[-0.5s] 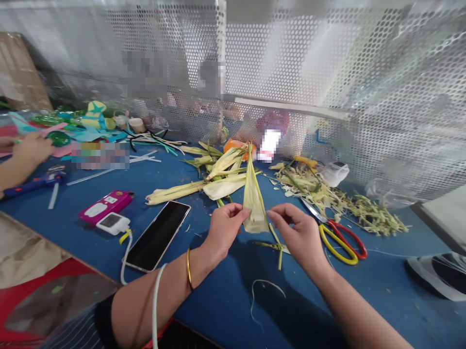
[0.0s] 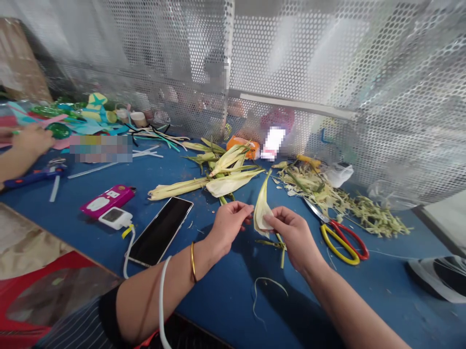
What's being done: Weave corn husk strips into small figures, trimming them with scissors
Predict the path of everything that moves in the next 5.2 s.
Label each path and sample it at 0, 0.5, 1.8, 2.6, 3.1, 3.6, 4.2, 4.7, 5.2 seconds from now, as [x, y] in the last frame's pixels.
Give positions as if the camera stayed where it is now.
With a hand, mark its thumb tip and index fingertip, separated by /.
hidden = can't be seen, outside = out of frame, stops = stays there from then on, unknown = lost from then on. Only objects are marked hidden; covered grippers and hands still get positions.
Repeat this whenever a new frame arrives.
pale corn husk leaf: [262, 208] [265, 202] [290, 213] [293, 215] [297, 219] [403, 232] [384, 224] [351, 226] [311, 244]
narrow tapered corn husk strip: hidden hidden hidden hidden hidden [271, 215] [274, 197] [289, 191] [289, 191]
left hand: [256, 205]/[253, 213] [259, 214]/[259, 217] [291, 224]/[286, 226] [282, 229]/[280, 233] [277, 222]/[274, 225] [259, 214]/[259, 215] [263, 204]/[262, 206] [299, 199]/[297, 202] [316, 228]/[310, 223]
right hand: [264, 214]/[269, 221] [278, 207]/[283, 210] [292, 234]/[290, 224] [288, 237]/[286, 239] [303, 236]/[302, 242] [429, 258]/[446, 251] [374, 231]/[370, 233] [338, 231]/[332, 225] [306, 247]/[303, 256]

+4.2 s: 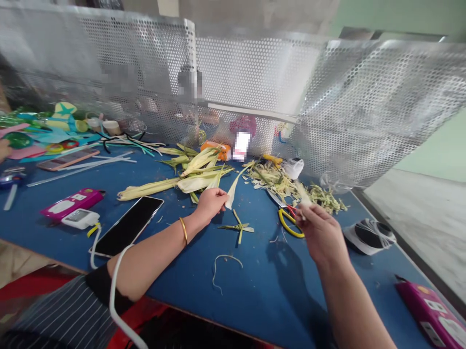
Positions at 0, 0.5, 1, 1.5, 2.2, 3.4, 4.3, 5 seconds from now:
pale corn husk leaf: [304, 198] [285, 203] [256, 220] [255, 216] [252, 212] [235, 202] [235, 206] [231, 199]
red and yellow handled scissors: [287, 215] [287, 215] [287, 215] [287, 215] [287, 215] [286, 217] [279, 225] [281, 219]
narrow tapered corn husk strip: [234, 189] [243, 182] stops
left hand: [228, 197]/[228, 200] [256, 190]/[256, 193] [262, 208]/[261, 207] [254, 201]/[251, 205] [254, 204]/[252, 209] [244, 195]/[244, 201] [245, 199]/[245, 205] [240, 189]/[237, 193]
right hand: [301, 205]/[303, 208] [280, 210]/[279, 207] [255, 225]/[255, 234] [257, 227]/[257, 236] [252, 226]/[254, 236] [297, 227]/[293, 208] [268, 233]/[270, 212] [272, 223]/[269, 212]

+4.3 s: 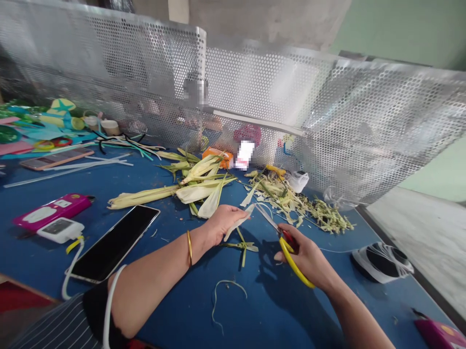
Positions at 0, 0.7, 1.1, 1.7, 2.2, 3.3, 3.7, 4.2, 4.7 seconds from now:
pale corn husk leaf: [239, 221] [234, 213] [233, 210] [251, 226] [263, 239] [251, 214] [246, 226] [232, 205] [239, 246]
red and yellow handled scissors: [285, 244] [290, 239] [288, 243] [272, 249] [296, 240] [281, 248] [288, 246] [291, 243] [293, 248]
left hand: [251, 213]/[250, 220] [246, 202]/[242, 207] [235, 197]/[232, 200] [248, 209]/[245, 211] [259, 219]/[261, 210] [259, 213]/[257, 220] [257, 211]/[255, 217] [235, 180]/[237, 190] [249, 223]/[250, 227]
right hand: [275, 253]/[276, 228] [281, 245]/[276, 230] [276, 245]/[281, 228] [255, 249]/[264, 229] [275, 239]/[281, 226] [270, 252]/[270, 231] [275, 243]/[276, 235] [286, 242]/[290, 236] [280, 226]/[279, 225]

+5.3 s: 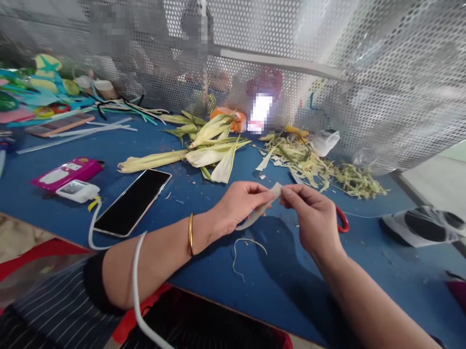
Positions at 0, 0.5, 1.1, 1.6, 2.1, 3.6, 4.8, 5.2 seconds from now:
pale corn husk leaf: [261, 207] [247, 190] [259, 216] [282, 191] [261, 182] [267, 176] stops
thin curled husk fiber: [239, 245] [245, 252] hidden hidden hidden hidden hidden hidden
left hand: [276, 192]/[272, 199] [260, 174]/[254, 182] [280, 199]/[275, 205] [274, 193]/[269, 199] [275, 180]/[269, 191] [278, 195]/[272, 198] stops
right hand: [283, 188]/[280, 192] [253, 241]/[254, 246] [276, 191]/[272, 194] [302, 178]/[299, 180] [278, 192]/[281, 186] [275, 198]/[278, 206] [275, 195]/[280, 198] [276, 198]/[270, 199]

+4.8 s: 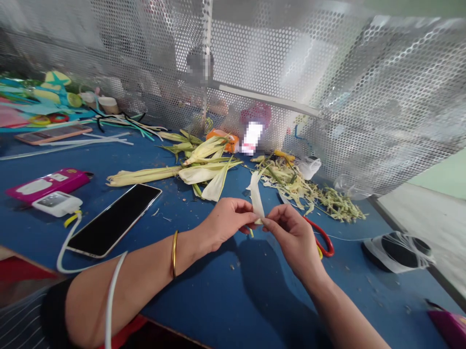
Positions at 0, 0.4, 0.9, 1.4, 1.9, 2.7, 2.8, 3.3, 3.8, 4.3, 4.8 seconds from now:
left hand: [262, 217]/[261, 219] [263, 216]/[258, 218] [263, 218]/[259, 218] [261, 219]/[262, 219] [268, 225]/[263, 220] [263, 216]/[259, 216] [264, 218]/[259, 218] [265, 216]/[261, 218] [263, 218]/[261, 217] [270, 221]/[263, 220] [263, 218]/[261, 218]
right hand: [264, 218]/[268, 220] [264, 220]/[258, 221] [264, 221]/[258, 223] [262, 220]/[264, 225] [264, 221]/[269, 216] [266, 220]/[261, 216] [265, 220]/[260, 218] [268, 219]/[261, 218] [267, 218]/[263, 223] [266, 217]/[271, 214] [269, 215]/[271, 209]

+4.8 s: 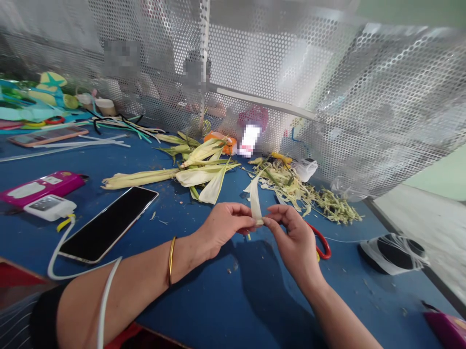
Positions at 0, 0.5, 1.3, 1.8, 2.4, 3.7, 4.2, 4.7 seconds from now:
right hand: [267, 218]/[269, 212] [262, 222]/[257, 222] [263, 220]/[262, 225] [259, 220]/[260, 224] [258, 220]/[265, 215] [262, 224]/[252, 220] [262, 222]/[256, 226] [261, 220]/[267, 210]

